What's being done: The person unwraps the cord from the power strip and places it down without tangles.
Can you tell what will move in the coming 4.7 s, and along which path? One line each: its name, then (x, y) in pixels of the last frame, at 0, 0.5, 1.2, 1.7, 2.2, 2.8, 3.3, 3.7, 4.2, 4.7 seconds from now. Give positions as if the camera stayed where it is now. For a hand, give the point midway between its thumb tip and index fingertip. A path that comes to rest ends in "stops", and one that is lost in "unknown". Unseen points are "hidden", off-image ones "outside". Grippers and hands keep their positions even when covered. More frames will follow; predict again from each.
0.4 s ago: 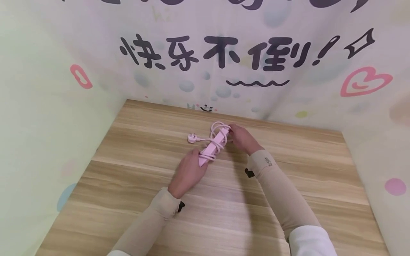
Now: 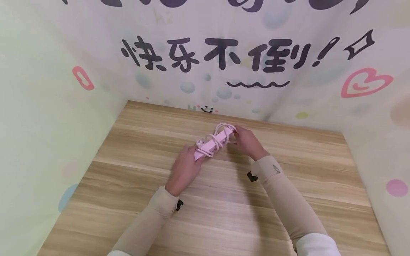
pink power strip with cord: (213, 144) (213, 137) (217, 136) (217, 138) (218, 140) (215, 139) (212, 144) (213, 141) (209, 135) (211, 136)
left hand: (200, 152) (197, 143) (199, 137) (199, 138) (200, 139) (197, 139) (196, 140) (196, 138) (191, 134) (193, 135)
right hand: (232, 132) (236, 130) (245, 140) (252, 140) (250, 143) (250, 144) (255, 148) (251, 151) (250, 174) (243, 180)

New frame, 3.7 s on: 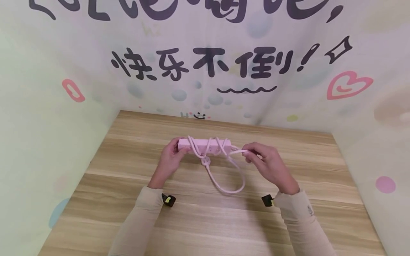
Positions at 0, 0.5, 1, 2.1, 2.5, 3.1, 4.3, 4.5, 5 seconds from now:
right hand: (242, 155) (242, 177) (236, 183) (231, 160) (235, 157) (240, 148) (249, 125) (250, 127) (244, 136)

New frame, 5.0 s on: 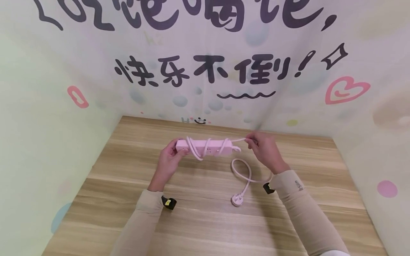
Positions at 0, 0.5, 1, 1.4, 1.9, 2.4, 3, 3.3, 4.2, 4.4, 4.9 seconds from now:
right hand: (244, 140) (241, 151) (241, 157) (241, 162) (243, 164) (245, 163) (249, 150) (250, 140) (253, 118) (256, 116) (260, 116)

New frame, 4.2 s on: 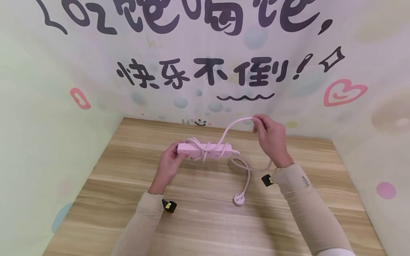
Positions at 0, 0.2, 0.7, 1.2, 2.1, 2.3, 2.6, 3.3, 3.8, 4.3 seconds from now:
right hand: (252, 119) (255, 117) (259, 117) (260, 123) (278, 148) (282, 149) (280, 151) (258, 148) (235, 157) (229, 163)

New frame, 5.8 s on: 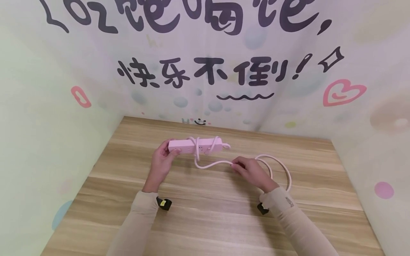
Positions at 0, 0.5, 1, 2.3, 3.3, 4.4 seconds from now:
right hand: (231, 166) (232, 168) (235, 162) (240, 137) (240, 146) (242, 163)

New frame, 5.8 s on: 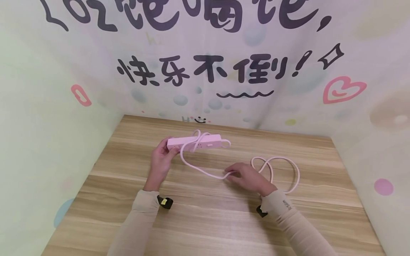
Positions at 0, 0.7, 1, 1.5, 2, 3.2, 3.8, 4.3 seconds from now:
right hand: (225, 175) (216, 180) (221, 175) (231, 151) (240, 133) (247, 143) (236, 157) (235, 168)

